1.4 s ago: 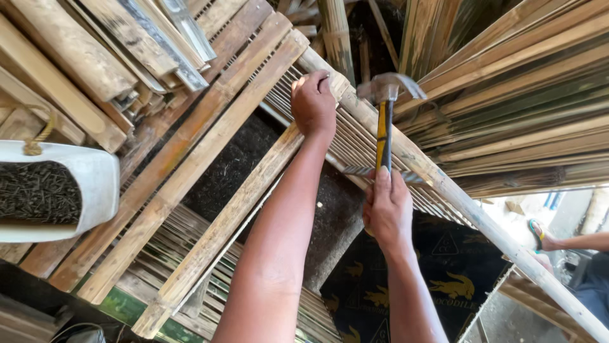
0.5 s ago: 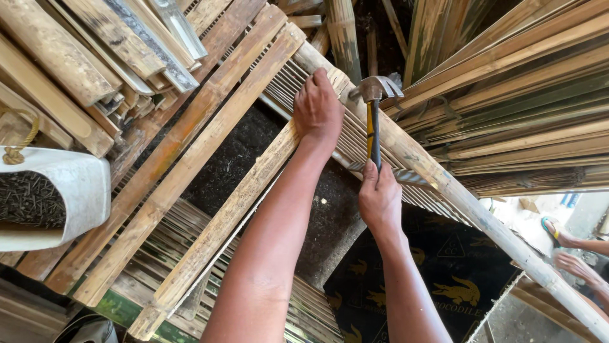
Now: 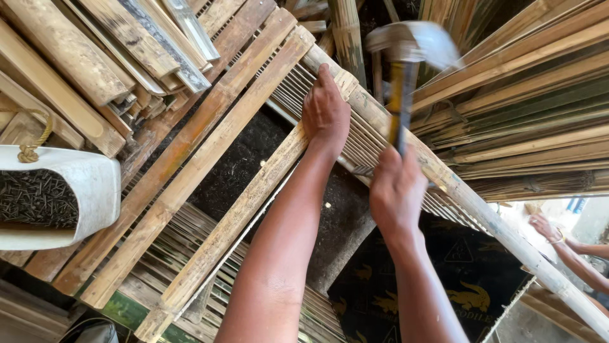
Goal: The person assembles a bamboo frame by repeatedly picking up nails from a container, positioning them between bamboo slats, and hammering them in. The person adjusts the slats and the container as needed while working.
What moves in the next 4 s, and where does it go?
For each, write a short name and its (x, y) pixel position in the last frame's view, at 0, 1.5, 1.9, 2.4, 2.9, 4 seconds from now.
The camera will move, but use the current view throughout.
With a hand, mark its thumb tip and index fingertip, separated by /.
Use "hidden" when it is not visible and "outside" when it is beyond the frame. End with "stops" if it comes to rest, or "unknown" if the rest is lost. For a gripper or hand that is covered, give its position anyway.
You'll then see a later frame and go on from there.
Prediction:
claw hammer with yellow and black handle: (402, 95) (193, 263) (209, 319) (218, 331) (213, 340) (228, 316)
left hand: (329, 88)/(320, 62) (92, 159)/(83, 164) (64, 209)/(64, 215) (162, 317)/(159, 314) (179, 299)/(176, 295) (180, 315)/(151, 301)
right hand: (387, 143)/(379, 154) (217, 315)/(223, 318) outside outside outside outside

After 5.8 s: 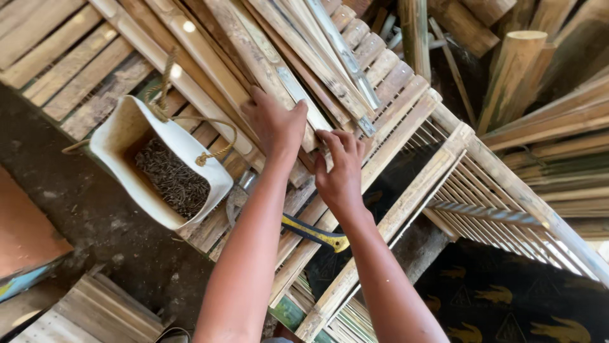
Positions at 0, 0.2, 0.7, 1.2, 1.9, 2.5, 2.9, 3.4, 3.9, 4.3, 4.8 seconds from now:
wide speckled bamboo slat: (249, 52) (234, 69) (239, 91) (199, 83) (215, 141) stops
left hand: (300, 102)/(250, 89) (264, 112)/(243, 109) (268, 142)/(255, 148) (249, 145)/(234, 152) (258, 137)/(243, 111) (259, 139)/(253, 112) (300, 171)/(288, 135) (246, 148)/(239, 145) (242, 156)/(233, 150) (284, 154)/(276, 148) (370, 234)/(363, 220)
right hand: (320, 156)/(320, 133) (322, 148)/(325, 129) (304, 143)/(322, 110) (303, 182)/(274, 161) (338, 136)/(350, 116) (347, 157)/(347, 148) (331, 163)/(331, 150) (329, 160)/(326, 151) (326, 159)/(322, 152) (324, 159)/(322, 151) (420, 206)/(406, 203)

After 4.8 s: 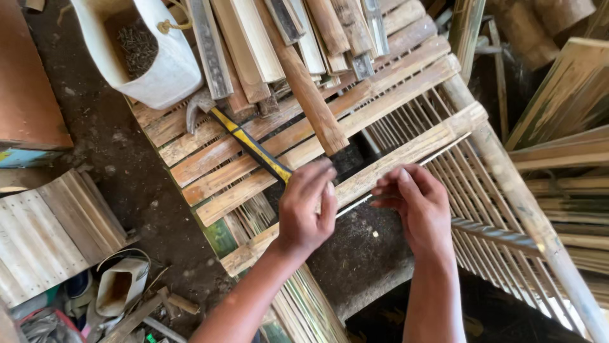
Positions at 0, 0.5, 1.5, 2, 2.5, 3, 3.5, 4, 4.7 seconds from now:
claw hammer with yellow and black handle: (238, 135) (238, 135) (238, 135) (238, 135) (238, 135) (238, 135) (238, 135) (238, 135) (224, 142)
reddish-brown bamboo slat: (300, 81) (297, 114) (277, 124) stops
pale bamboo slat with grey underside: hidden hidden hidden outside (374, 159) (356, 157) (339, 166) (333, 167) (338, 157)
left hand: (327, 178)/(326, 165) (304, 145)/(308, 147) (329, 21)/(318, 31) (275, 72)/(262, 46) (271, 230)/(283, 208) (260, 231)/(263, 206) (234, 248)/(219, 227) (241, 245)/(225, 225) (178, 59)/(185, 62)
right hand: (394, 168)/(382, 164) (315, 168)/(313, 170) (336, 76)/(345, 61) (344, 63)/(360, 48) (470, 128)/(494, 117) (438, 93)/(482, 78) (441, 91)/(470, 80) (438, 86)/(479, 76) (248, 187)/(261, 165)

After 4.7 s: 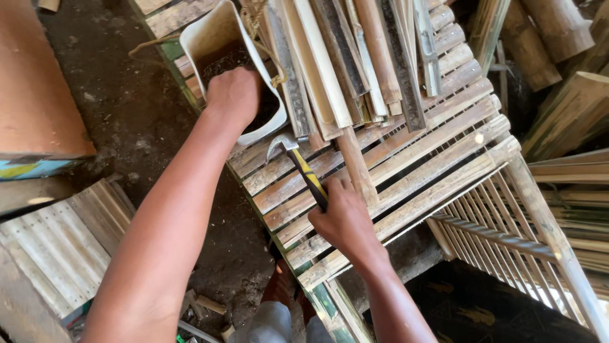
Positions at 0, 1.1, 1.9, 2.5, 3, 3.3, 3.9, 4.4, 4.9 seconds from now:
claw hammer with yellow and black handle: (308, 176) (539, 157) (585, 159) (533, 161) (398, 157) (318, 140) (338, 197) (340, 277) (339, 278)
pale bamboo slat with grey underside: (404, 188) (358, 181) (353, 184) (340, 194) (407, 187) (407, 187) (407, 187) (405, 181) (399, 183)
left hand: (242, 88)/(246, 90) (475, 127)/(477, 122) (459, 132)/(476, 115) (458, 128)/(472, 113) (295, 121)/(298, 108) (242, 108)/(245, 99) (259, 120)/(258, 121) (300, 245)/(300, 242) (299, 240)/(300, 237)
right hand: (321, 212)/(328, 191) (507, 197)/(492, 206) (524, 182)/(513, 190) (500, 180)/(488, 190) (385, 205)/(375, 216) (320, 188)/(317, 202) (342, 243)/(337, 253) (355, 305)/(359, 315) (349, 306)/(355, 310)

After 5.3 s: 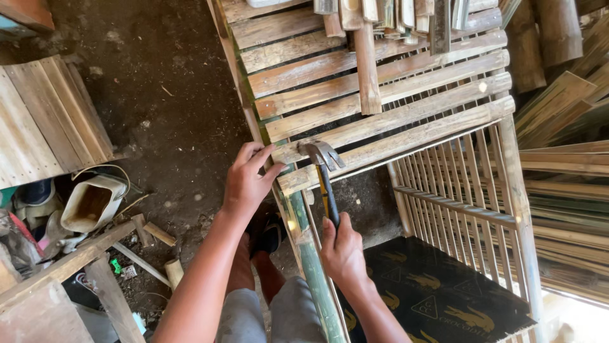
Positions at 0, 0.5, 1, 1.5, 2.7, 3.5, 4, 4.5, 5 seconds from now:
claw hammer with yellow and black handle: (325, 186) (319, 167) (313, 187) (374, 111) (405, 244) (514, 127) (482, 126) (368, 62) (411, 112)
white plastic nail container with rope handle: (266, 3) (266, 3) (266, 3) (266, 3) (266, 3) (266, 3) (266, 3) outside (301, 81)
pale bamboo slat with grey underside: (392, 120) (391, 119) (432, 111) stops
tan bamboo slat: hidden hidden hidden hidden (406, 118) (406, 163) (422, 158) stops
left hand: (284, 165)/(275, 147) (287, 163)/(278, 145) (262, 155)/(261, 138) (337, 19)/(305, 7) (394, 164)/(388, 159) (318, 202)/(318, 188) (345, 169)/(348, 158) (285, 27)/(289, 47) (309, 110)/(305, 106)
right hand: (327, 220)/(331, 229) (324, 212)/(332, 218) (324, 222)/(328, 228) (350, 107)/(350, 112) (380, 242)/(378, 229) (493, 122)/(502, 121) (461, 128)/(466, 128) (344, 101)/(346, 89) (378, 149)/(388, 133)

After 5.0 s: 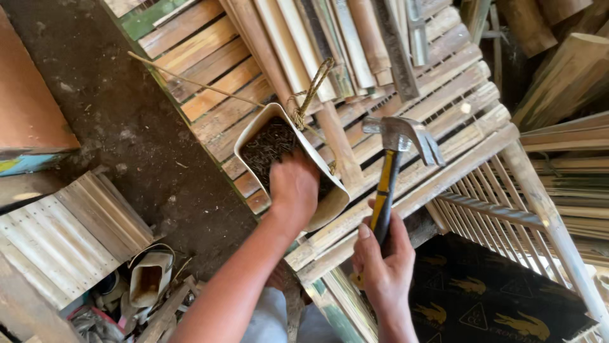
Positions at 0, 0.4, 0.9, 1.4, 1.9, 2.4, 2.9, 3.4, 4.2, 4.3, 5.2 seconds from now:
claw hammer with yellow and black handle: (387, 181) (384, 215) (502, 209) (547, 175) (503, 173) (515, 176) (575, 179) (509, 169) (391, 267) (379, 255) (341, 296)
white plastic nail container with rope handle: (284, 162) (293, 171) stops
tan bamboo slat: (419, 197) (419, 197) (419, 197) (387, 204) (392, 192) (374, 195) (371, 199) (366, 192) (416, 198) stops
left hand: (299, 183)/(295, 179) (296, 172)/(298, 169) (462, 168)/(458, 168) (486, 130)/(485, 125) (467, 161)/(469, 137) (448, 162)/(460, 142) (448, 163)/(467, 142) (444, 159)/(461, 142) (299, 166)/(294, 166) (288, 163)/(290, 164) (312, 255)/(310, 247)
right hand: (363, 229)/(373, 202) (380, 267)/(378, 237) (485, 234)/(490, 214) (527, 207)/(512, 210) (492, 200)/(480, 211) (504, 202)/(488, 214) (536, 199)/(520, 201) (491, 191)/(483, 199) (385, 303)/(372, 308) (373, 295)/(360, 300) (346, 330)/(350, 333)

